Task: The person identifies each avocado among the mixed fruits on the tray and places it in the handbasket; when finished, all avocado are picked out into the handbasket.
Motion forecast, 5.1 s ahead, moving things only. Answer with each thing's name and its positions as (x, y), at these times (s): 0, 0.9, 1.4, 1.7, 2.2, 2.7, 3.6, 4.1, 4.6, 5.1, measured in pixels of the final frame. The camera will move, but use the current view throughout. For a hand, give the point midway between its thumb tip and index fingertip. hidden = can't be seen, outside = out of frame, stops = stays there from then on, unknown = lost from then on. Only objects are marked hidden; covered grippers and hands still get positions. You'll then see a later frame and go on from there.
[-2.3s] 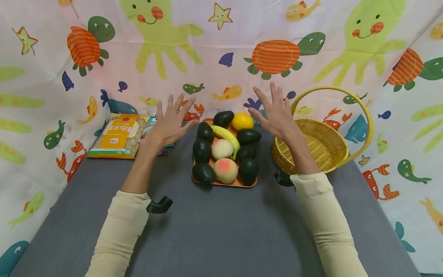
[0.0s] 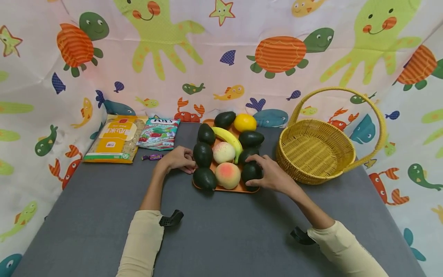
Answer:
dark green avocado: (252, 175) (258, 169) (274, 148) (287, 135) (304, 127) (308, 137) stops
right hand: (247, 172) (255, 165) (271, 143) (285, 129) (300, 121) (307, 129) (307, 130) (310, 128) (317, 123) (311, 119)

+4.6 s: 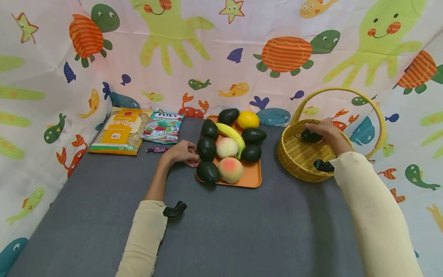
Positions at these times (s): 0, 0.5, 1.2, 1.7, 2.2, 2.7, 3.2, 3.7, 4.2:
right hand: (318, 122) (313, 118) (286, 101) (260, 115) (248, 145) (247, 151) stops

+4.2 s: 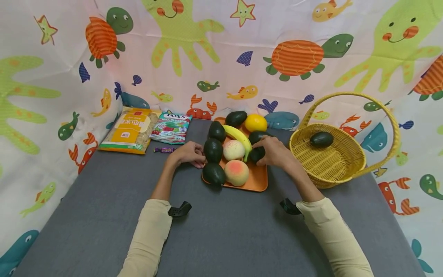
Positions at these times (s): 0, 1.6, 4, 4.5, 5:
dark green avocado: (257, 155) (318, 133) (337, 153) stops
right hand: (255, 156) (315, 133) (335, 140) (320, 126) (285, 123)

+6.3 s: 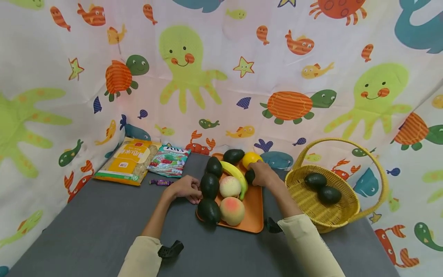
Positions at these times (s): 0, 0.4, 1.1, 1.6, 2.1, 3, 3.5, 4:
dark green avocado: (251, 176) (251, 177) (258, 172) (282, 167) (307, 168) (303, 183) (301, 187) (300, 186)
right hand: (253, 176) (253, 177) (259, 172) (281, 165) (306, 167) (300, 179) stops

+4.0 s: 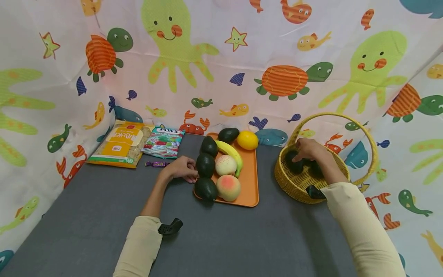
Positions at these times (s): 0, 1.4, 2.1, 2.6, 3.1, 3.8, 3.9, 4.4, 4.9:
dark green avocado: (206, 189) (206, 189) (204, 189) (204, 189) (206, 181) (236, 167) (244, 164) (287, 153) (310, 159)
right hand: (295, 153) (226, 154) (198, 188) (198, 188) (201, 180) (232, 164) (241, 160) (283, 151) (306, 155)

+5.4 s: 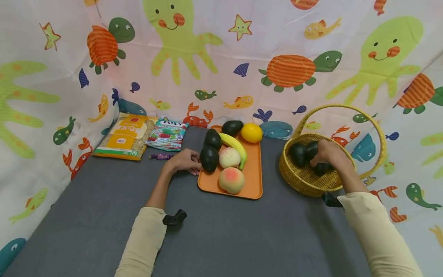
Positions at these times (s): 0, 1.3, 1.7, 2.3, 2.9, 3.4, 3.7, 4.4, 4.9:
dark green avocado: (317, 160) (314, 169) stops
dark green avocado: (209, 158) (209, 158) (209, 158) (209, 158) (209, 158) (209, 158) (209, 159) (209, 159) (216, 151)
right hand: (315, 162) (312, 162) (308, 159) (282, 146) (230, 138) (207, 151) (204, 157) (204, 157) (211, 149)

